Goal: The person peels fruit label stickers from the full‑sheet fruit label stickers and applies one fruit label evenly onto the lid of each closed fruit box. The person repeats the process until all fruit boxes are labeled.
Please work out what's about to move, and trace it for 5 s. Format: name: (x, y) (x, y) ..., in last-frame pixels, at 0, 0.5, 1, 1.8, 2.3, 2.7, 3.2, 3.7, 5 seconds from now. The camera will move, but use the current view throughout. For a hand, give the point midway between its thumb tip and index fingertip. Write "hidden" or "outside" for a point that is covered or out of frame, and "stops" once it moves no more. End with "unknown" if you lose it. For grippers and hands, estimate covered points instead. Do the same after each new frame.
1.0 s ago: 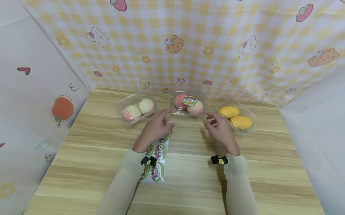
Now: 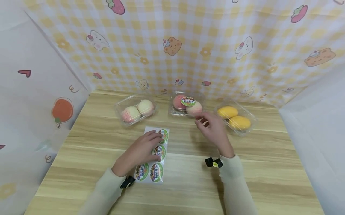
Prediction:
clear box of pale peaches: (136, 110) (136, 110) (136, 110) (136, 110) (138, 109) (141, 111) (144, 116) (146, 119) (161, 131)
sheet of fruit label stickers: (153, 155) (148, 155) (135, 157) (128, 162) stops
left hand: (160, 150) (148, 154) (134, 154) (116, 119) (115, 113) (117, 109) (122, 108) (127, 109) (141, 121)
right hand: (194, 119) (170, 118) (157, 106) (155, 105) (155, 109) (154, 113) (152, 120) (153, 125) (170, 137)

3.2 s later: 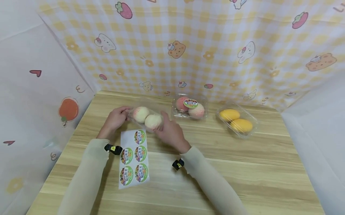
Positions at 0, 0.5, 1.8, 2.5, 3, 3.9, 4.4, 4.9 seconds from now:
clear box of pale peaches: (147, 116) (149, 119) (164, 131) (176, 136) (184, 137) (189, 136) stops
left hand: (126, 109) (131, 110) (145, 121) (152, 134) (161, 139) (166, 139) (145, 129) (135, 137)
right hand: (155, 121) (156, 126) (172, 138) (188, 142) (199, 140) (205, 136) stops

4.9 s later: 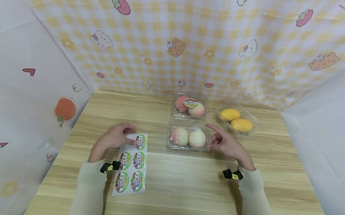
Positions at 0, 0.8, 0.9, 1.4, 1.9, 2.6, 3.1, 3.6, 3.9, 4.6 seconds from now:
sheet of fruit label stickers: (132, 163) (132, 163) (133, 163) (136, 162) (143, 157) (148, 152) (151, 150) (153, 147) (157, 147) (171, 142)
round fruit label sticker: (140, 142) (140, 142) (140, 142) (142, 141) (144, 136) (150, 131) (153, 129) (157, 129) (163, 129) (180, 133)
left hand: (134, 137) (132, 142) (132, 142) (135, 141) (137, 140) (143, 131) (146, 128) (150, 127) (155, 127) (173, 131)
right hand: (206, 136) (206, 136) (205, 136) (205, 136) (205, 137) (205, 137) (205, 137) (207, 132) (200, 127) (179, 129)

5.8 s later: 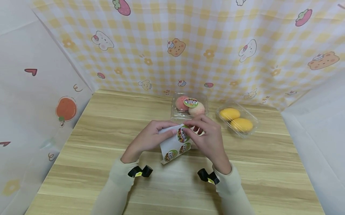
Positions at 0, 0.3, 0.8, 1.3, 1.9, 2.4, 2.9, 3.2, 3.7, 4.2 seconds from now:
sheet of fruit label stickers: (175, 143) (175, 143) (175, 143) (174, 142) (174, 141) (172, 141) (172, 140) (170, 138) (169, 140) (167, 140)
left hand: (177, 130) (177, 129) (176, 129) (176, 130) (175, 130) (174, 130) (172, 129) (170, 127) (165, 125) (159, 124)

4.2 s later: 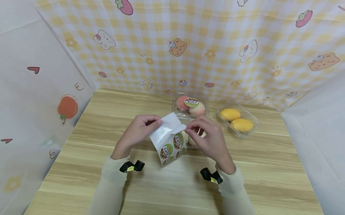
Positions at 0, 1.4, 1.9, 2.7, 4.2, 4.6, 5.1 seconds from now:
sheet of fruit label stickers: (168, 139) (157, 144) (147, 142) (140, 142) (138, 139) stops
round fruit label sticker: (178, 130) (182, 127) (183, 126) (188, 122) (186, 121) (186, 121) (188, 122)
left hand: (160, 124) (144, 123) (131, 122) (120, 121) (174, 123) (175, 122) (178, 123)
right hand: (185, 131) (187, 129) (189, 128) (194, 124) stops

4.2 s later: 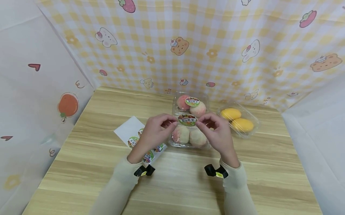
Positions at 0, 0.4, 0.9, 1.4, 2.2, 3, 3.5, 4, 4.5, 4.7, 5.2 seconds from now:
round fruit label sticker: (187, 120) (188, 121) (189, 122) (192, 120) (193, 123) (192, 127) stops
left hand: (175, 123) (177, 122) (179, 122) (183, 121) (184, 123) (184, 127) (184, 130) stops
right hand: (196, 123) (196, 123) (198, 124) (199, 123) (200, 125) (197, 126) (195, 128) (195, 129) (194, 129) stops

